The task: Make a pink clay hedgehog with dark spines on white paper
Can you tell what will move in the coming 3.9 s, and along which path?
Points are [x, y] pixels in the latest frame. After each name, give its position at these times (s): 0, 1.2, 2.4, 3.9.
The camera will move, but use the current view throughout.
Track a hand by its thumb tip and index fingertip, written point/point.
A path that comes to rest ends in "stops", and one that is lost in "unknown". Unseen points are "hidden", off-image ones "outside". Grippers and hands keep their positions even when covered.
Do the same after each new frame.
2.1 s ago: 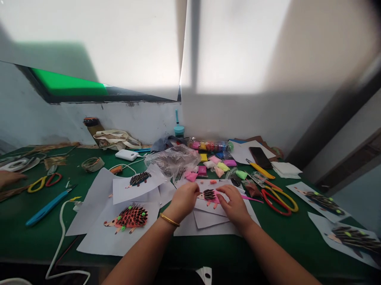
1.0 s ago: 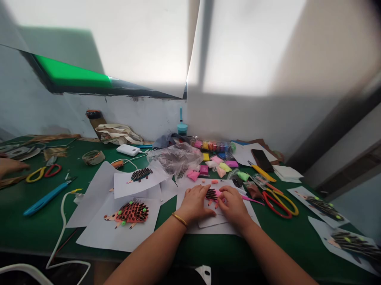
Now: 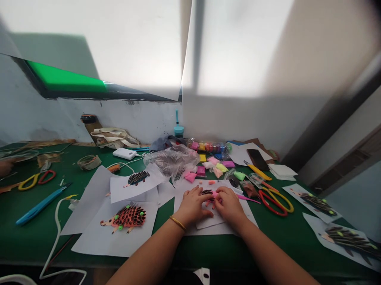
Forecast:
left hand: [213, 218]/[214, 197] [212, 217]/[209, 185] [195, 192]/[199, 187] [198, 196]/[205, 194]
right hand: [217, 200]/[216, 202] [217, 201]/[216, 202] [225, 197]/[220, 184] [218, 201]/[218, 203]

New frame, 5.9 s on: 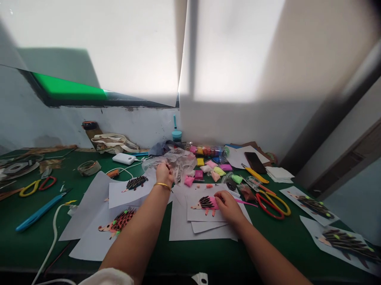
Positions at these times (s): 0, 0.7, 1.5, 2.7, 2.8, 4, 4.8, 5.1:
handful of dark sunflower seeds: [168, 166] [198, 202] [207, 199] hidden hidden hidden hidden hidden
left hand: [169, 159]/[170, 160] [199, 194]/[199, 186] [209, 195]/[207, 200] [193, 200]/[197, 198] [193, 199]/[197, 198] [192, 193]/[194, 193] [189, 198]/[190, 197] [190, 196]/[190, 199]

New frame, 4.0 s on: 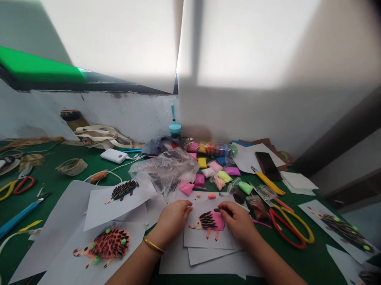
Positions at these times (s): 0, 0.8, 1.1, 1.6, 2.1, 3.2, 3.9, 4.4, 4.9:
dark sunflower seed: [217, 210] [216, 208] [217, 207] [219, 205] [217, 206] [210, 206] stops
left hand: [190, 208]/[193, 207] [187, 212]/[188, 210] [187, 211]/[187, 213] [187, 207]/[188, 210] [186, 207]/[190, 205] [188, 211]/[192, 208] stops
right hand: [222, 210]/[218, 208] [222, 209]/[218, 208] [222, 208]/[218, 207] [224, 207]/[221, 205] [222, 207]/[218, 206] [216, 207]/[210, 207] [214, 207]/[210, 209] [215, 206]/[210, 206] [213, 207]/[209, 209]

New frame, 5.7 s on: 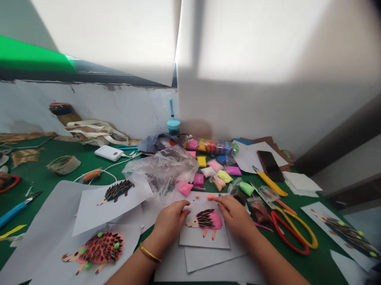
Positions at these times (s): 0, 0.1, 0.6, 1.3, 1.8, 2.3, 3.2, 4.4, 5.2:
handful of dark sunflower seeds: hidden hidden [196, 229] hidden hidden hidden hidden [184, 219] hidden
dark sunflower seed: hidden hidden hidden [221, 205] [213, 211] [211, 213] [212, 213] hidden hidden
left hand: [187, 210]/[189, 206] [188, 206]/[188, 208] [201, 215]/[202, 203] [183, 199]/[185, 195] [184, 201]/[185, 197] [184, 202]/[185, 197] [184, 202]/[185, 197] [191, 209]/[194, 202] [187, 201]/[190, 200]
right hand: [220, 203]/[212, 200] [221, 202]/[213, 199] [205, 228]/[199, 224] [223, 204]/[218, 201] [219, 213]/[214, 214] [217, 214]/[211, 216] [218, 213]/[214, 214] [215, 212]/[212, 215] [219, 211]/[220, 213]

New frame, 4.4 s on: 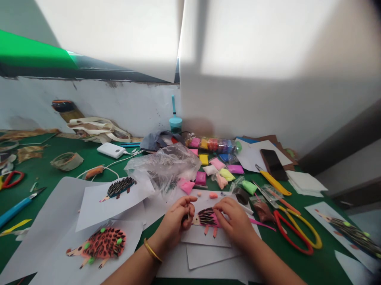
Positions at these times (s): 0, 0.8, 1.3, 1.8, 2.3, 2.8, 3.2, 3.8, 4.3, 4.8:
dark sunflower seed: hidden [217, 208] [214, 214] [213, 215] [214, 215] [214, 215] [213, 214] [213, 215] hidden hidden
left hand: [193, 206]/[196, 200] [189, 199]/[192, 198] [187, 210]/[193, 206] [187, 213]/[193, 208] [186, 212]/[192, 208] [186, 212]/[192, 208] [187, 212]/[192, 208] [187, 211]/[192, 208] [198, 216]/[203, 207] [213, 222]/[215, 212]
right hand: [217, 210]/[214, 213] [221, 209]/[222, 211] [221, 213]/[219, 216] [219, 213]/[218, 218] [219, 215]/[218, 217] [218, 213]/[219, 218] [218, 213]/[219, 218] [217, 212]/[219, 217] [213, 218]/[209, 219] [209, 231]/[203, 227]

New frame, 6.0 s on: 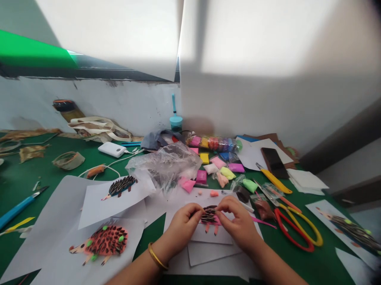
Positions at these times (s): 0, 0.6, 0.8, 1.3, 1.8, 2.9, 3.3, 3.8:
left hand: [202, 212]/[205, 216] [191, 209]/[195, 208] [191, 210]/[194, 209] [190, 210]/[193, 209] [190, 210]/[193, 209] [204, 215]/[210, 208] [212, 222]/[219, 217] [195, 215]/[195, 205]
right hand: [218, 212]/[219, 215] [222, 213]/[221, 216] [222, 214]/[220, 216] [222, 214]/[219, 216] [220, 214]/[219, 217] [215, 221]/[206, 216] [212, 226]/[206, 229] [228, 203]/[226, 205]

